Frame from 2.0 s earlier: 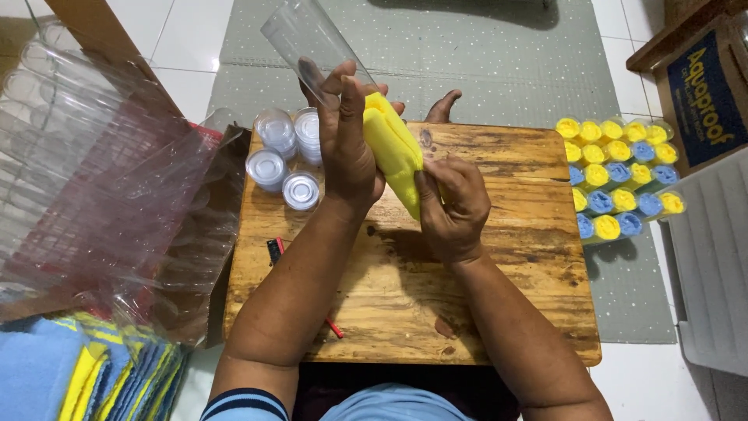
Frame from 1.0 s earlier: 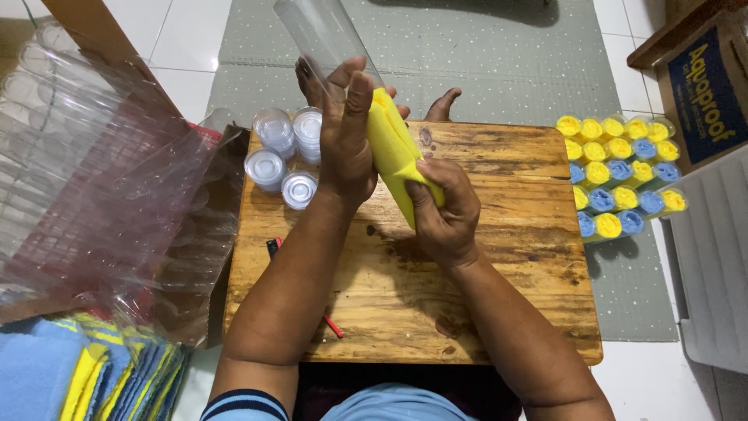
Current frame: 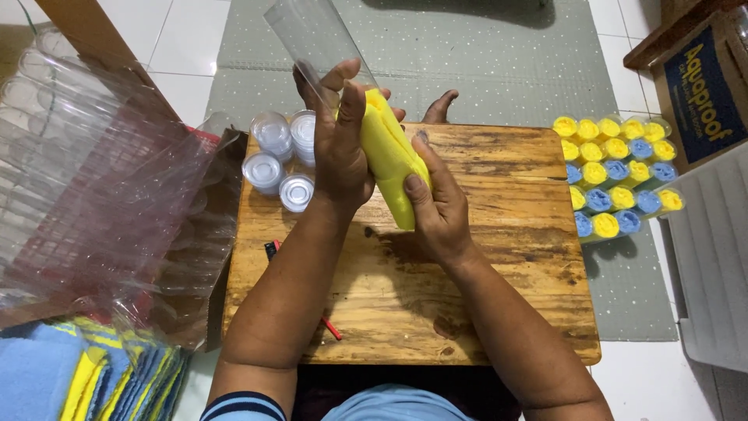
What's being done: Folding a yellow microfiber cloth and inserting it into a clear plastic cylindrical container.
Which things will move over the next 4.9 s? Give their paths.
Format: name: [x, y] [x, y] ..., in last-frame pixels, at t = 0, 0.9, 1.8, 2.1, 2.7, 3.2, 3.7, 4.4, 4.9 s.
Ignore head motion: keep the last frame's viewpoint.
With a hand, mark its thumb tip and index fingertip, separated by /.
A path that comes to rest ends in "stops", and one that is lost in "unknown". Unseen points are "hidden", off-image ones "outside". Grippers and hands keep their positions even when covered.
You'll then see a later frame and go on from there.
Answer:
clear plastic tube: [344, 84] [333, 89] [348, 89] [383, 95] [380, 106] [382, 110] [383, 107] [378, 113] [380, 112]
yellow microfiber cloth: [392, 156] [389, 152] [395, 150] [409, 149] [402, 167] [404, 166] [399, 163] stops
left hand: [349, 91]/[348, 68] [331, 87]/[345, 65] [367, 94]/[327, 61] [402, 100]/[386, 86] [394, 95]/[377, 74] [397, 99]/[312, 62] [367, 88]/[370, 73] [357, 86]/[371, 73] [354, 83]/[369, 74]
right hand: [412, 179]/[417, 142] [417, 180]/[420, 169] [390, 195]/[427, 141] [406, 195]/[442, 124] [385, 204]/[420, 130] [387, 202]/[422, 124] [387, 206]/[413, 133] [371, 216]/[418, 135] [379, 215]/[386, 147]

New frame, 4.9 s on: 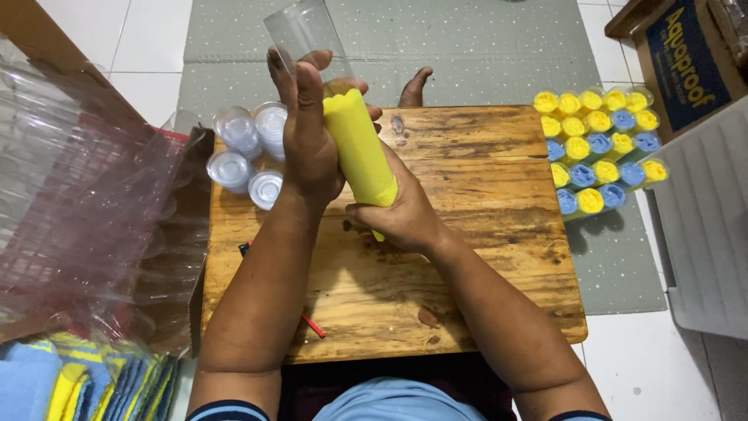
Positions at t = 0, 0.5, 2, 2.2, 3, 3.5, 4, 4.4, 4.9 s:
clear plastic tube: [337, 99] [333, 96] [325, 98] [327, 97] [337, 98] [322, 101] [315, 114] [325, 112] [323, 111]
yellow microfiber cloth: [362, 152] [367, 145] [355, 146] [356, 143] [356, 139] [354, 138] [344, 148] [351, 140] [347, 141]
left hand: [301, 69]/[323, 58] [309, 75]/[323, 60] [287, 71]/[313, 49] [287, 68]/[314, 46] [276, 67]/[333, 53] [281, 67]/[308, 45] [233, 71]/[297, 42] [251, 72]/[306, 46] [277, 74]/[309, 55]
right hand: [350, 208]/[352, 136] [350, 198]/[395, 108] [347, 210]/[350, 172] [350, 208]/[355, 166] [353, 206]/[356, 170] [340, 203]/[382, 121] [338, 220]/[346, 171] [346, 208]/[360, 148] [353, 210]/[359, 144]

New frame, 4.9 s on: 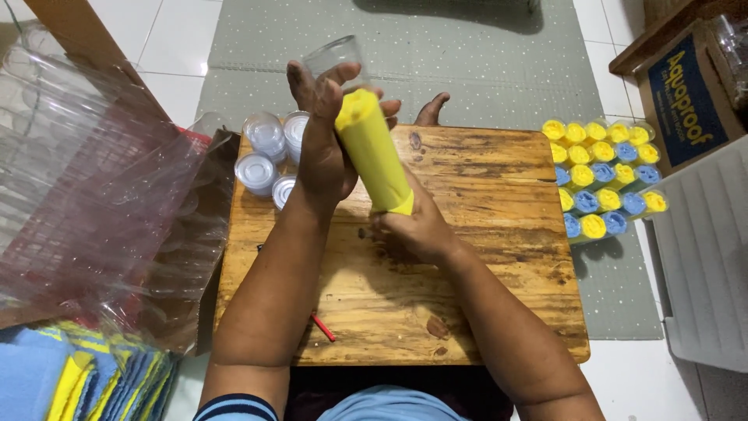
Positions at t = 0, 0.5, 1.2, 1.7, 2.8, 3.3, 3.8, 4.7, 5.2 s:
clear plastic tube: [363, 123] [369, 126] [354, 120] [349, 114] [334, 113] [336, 114] [350, 121] [319, 105] [327, 110]
yellow microfiber cloth: [375, 152] [387, 153] [374, 150] [374, 141] [361, 138] [359, 137] [371, 136] [339, 130] [346, 131]
left hand: [329, 86]/[355, 71] [344, 96]/[331, 68] [330, 88]/[346, 70] [320, 79]/[324, 60] [283, 65]/[315, 75] [286, 68]/[333, 81] [306, 77]/[344, 88] [235, 81]/[334, 78] [246, 78]/[329, 79]
right hand: [376, 218]/[384, 156] [377, 214]/[393, 143] [379, 210]/[399, 142] [384, 201]/[418, 129] [367, 208]/[395, 176] [403, 190]/[406, 181] [409, 183]/[411, 178] [400, 186]/[394, 171] [399, 194]/[405, 178]

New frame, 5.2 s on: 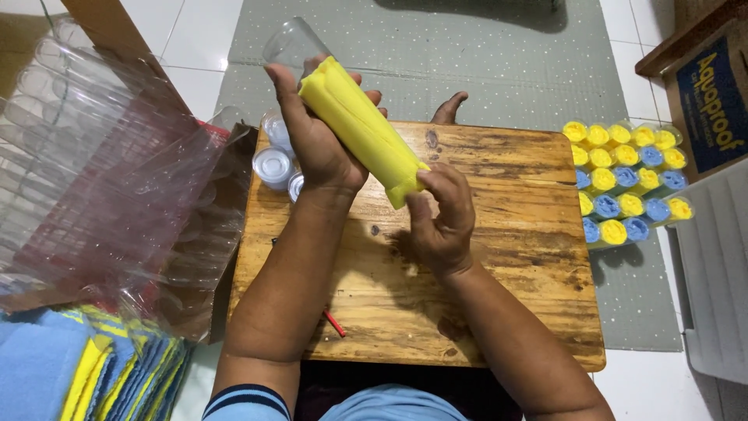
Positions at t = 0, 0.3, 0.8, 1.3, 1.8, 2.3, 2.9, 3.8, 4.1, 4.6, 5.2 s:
clear plastic tube: [346, 108] [347, 108] [361, 115] [373, 111] [367, 106] [370, 110] [371, 112] [360, 106] [345, 106] [340, 103] [352, 106]
yellow microfiber cloth: [363, 129] [365, 129] [376, 132] [387, 126] [380, 127] [381, 124] [380, 129] [369, 119] [356, 119] [351, 116] [359, 113]
left hand: [267, 73]/[349, 76] [265, 76]/[355, 82] [289, 84]/[371, 86] [331, 79]/[354, 67] [334, 78]/[336, 65] [341, 73]/[345, 68] [333, 82]/[391, 92] [305, 82]/[376, 84] [295, 85]/[367, 81] [292, 84]/[369, 83] [314, 89]/[378, 89]
right hand: [415, 194]/[422, 178] [414, 191]/[424, 177] [421, 188]/[422, 181] [426, 184]/[434, 178] [435, 187]/[443, 180] [421, 187]/[437, 179] [420, 191]/[426, 191] [420, 195]/[437, 175] [400, 217]/[425, 191] [380, 228]/[399, 203] [393, 217]/[393, 187]

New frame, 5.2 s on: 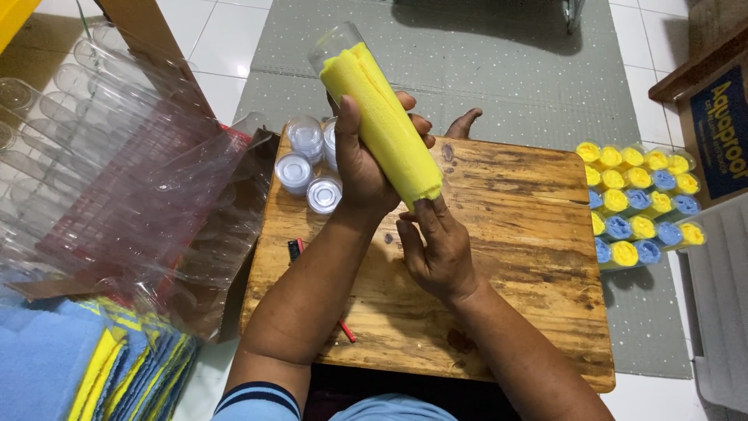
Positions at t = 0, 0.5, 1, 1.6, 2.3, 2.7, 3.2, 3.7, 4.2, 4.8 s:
clear plastic tube: [379, 117] [384, 117] [369, 112] [380, 116] [414, 126] [480, 157] [474, 215] [482, 212] [478, 220] [480, 222]
yellow microfiber cloth: [383, 124] [386, 121] [371, 118] [383, 121] [417, 128] [484, 154] [477, 210] [486, 209] [483, 216] [484, 220]
left hand: [344, 99]/[404, 102] [352, 102]/[415, 106] [320, 98]/[381, 77] [328, 88]/[400, 95] [373, 85]/[414, 95] [429, 152]/[488, 219] [477, 244]/[473, 175] [499, 247]/[503, 192] [474, 249]/[483, 189] [322, 228]/[297, 197]
right hand: [409, 225]/[411, 196] [403, 222]/[411, 196] [416, 221]/[431, 200] [396, 224]/[420, 190] [436, 198]/[467, 179] [512, 170]/[515, 152] [494, 227]/[517, 173] [507, 230]/[514, 196] [494, 241]/[510, 193] [335, 241]/[328, 230]

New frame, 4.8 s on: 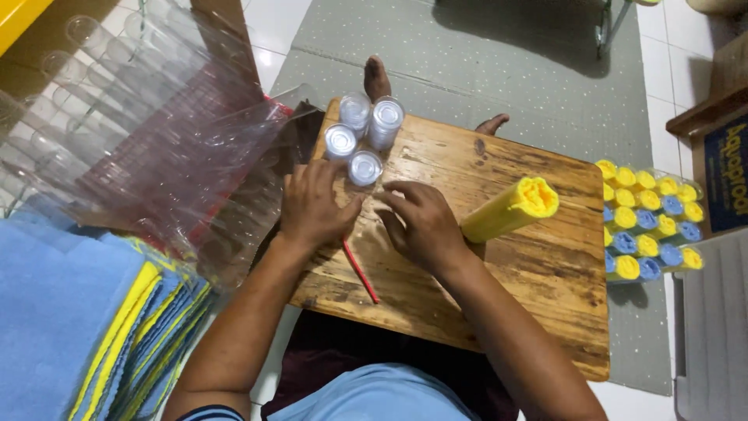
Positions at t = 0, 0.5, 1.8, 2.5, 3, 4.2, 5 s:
left hand: [363, 199]/[346, 166] [365, 197]/[351, 163] [412, 215]/[404, 172] [415, 218]/[409, 175] [413, 216]/[410, 180] [393, 228]/[389, 202] [416, 223]/[406, 184]
right hand: [380, 209]/[377, 197] [375, 182]/[374, 182] [416, 211]/[409, 201] [422, 205]/[415, 213] [423, 206]/[417, 216] [441, 194]/[432, 197] [421, 206]/[410, 213]

